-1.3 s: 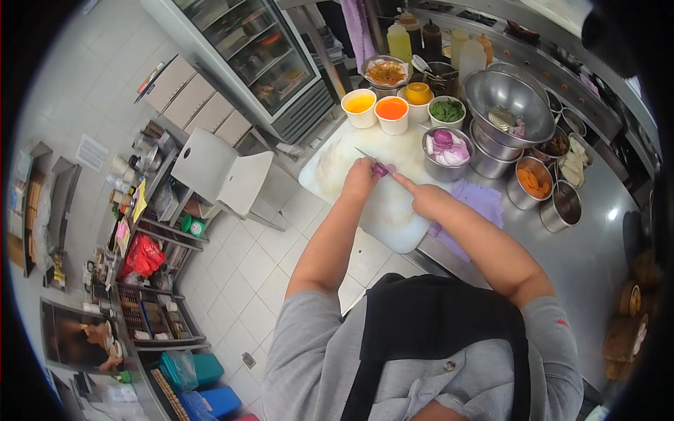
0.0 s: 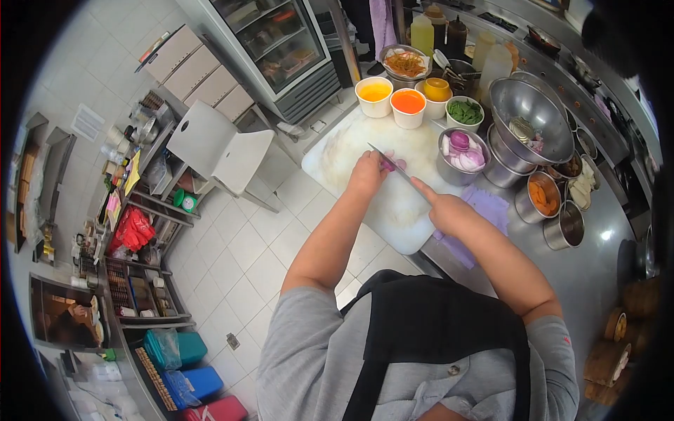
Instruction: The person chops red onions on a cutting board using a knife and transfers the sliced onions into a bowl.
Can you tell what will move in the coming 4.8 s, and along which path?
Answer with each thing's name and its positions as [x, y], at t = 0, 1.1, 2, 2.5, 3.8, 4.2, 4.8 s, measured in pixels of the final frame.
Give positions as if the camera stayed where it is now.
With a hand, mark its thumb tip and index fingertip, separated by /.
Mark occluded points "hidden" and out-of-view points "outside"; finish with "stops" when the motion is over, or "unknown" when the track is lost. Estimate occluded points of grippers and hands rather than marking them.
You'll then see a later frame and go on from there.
left hand: [386, 170]/[382, 158] [385, 170]/[381, 160] [374, 164]/[367, 137] [382, 170]/[389, 160] stops
right hand: [439, 211]/[414, 176] [426, 198]/[403, 166] [440, 205]/[417, 169] [444, 215]/[420, 180] [436, 212]/[413, 177] [432, 210]/[409, 177] [437, 214]/[413, 180]

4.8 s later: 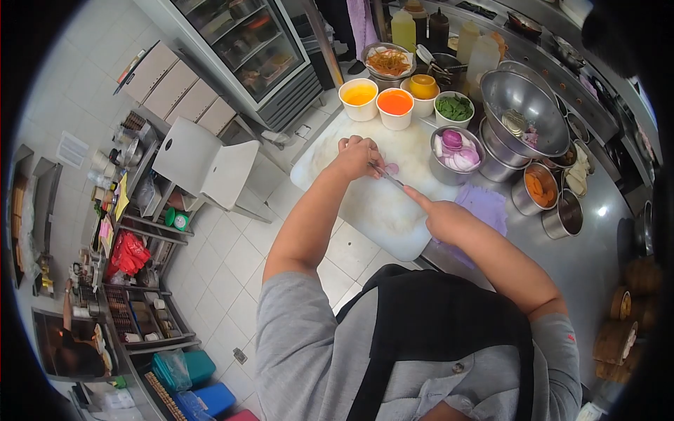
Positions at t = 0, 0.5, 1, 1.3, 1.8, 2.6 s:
knife with yellow handle: [400, 185] [403, 187] [418, 193] [423, 196] [450, 222] [400, 222]
red onion piece: [381, 171] [384, 170] [400, 182] [395, 176] [386, 167] hidden
left hand: [373, 178]/[380, 167] [373, 179]/[380, 165] [398, 182]/[409, 164] [391, 176]/[400, 174] [377, 152]/[379, 148] [368, 152]/[368, 149]
right hand: [435, 219]/[408, 186] [443, 223]/[412, 189] [438, 209]/[426, 168] [444, 215]/[434, 170] [454, 231]/[450, 210] [404, 229]/[400, 198]

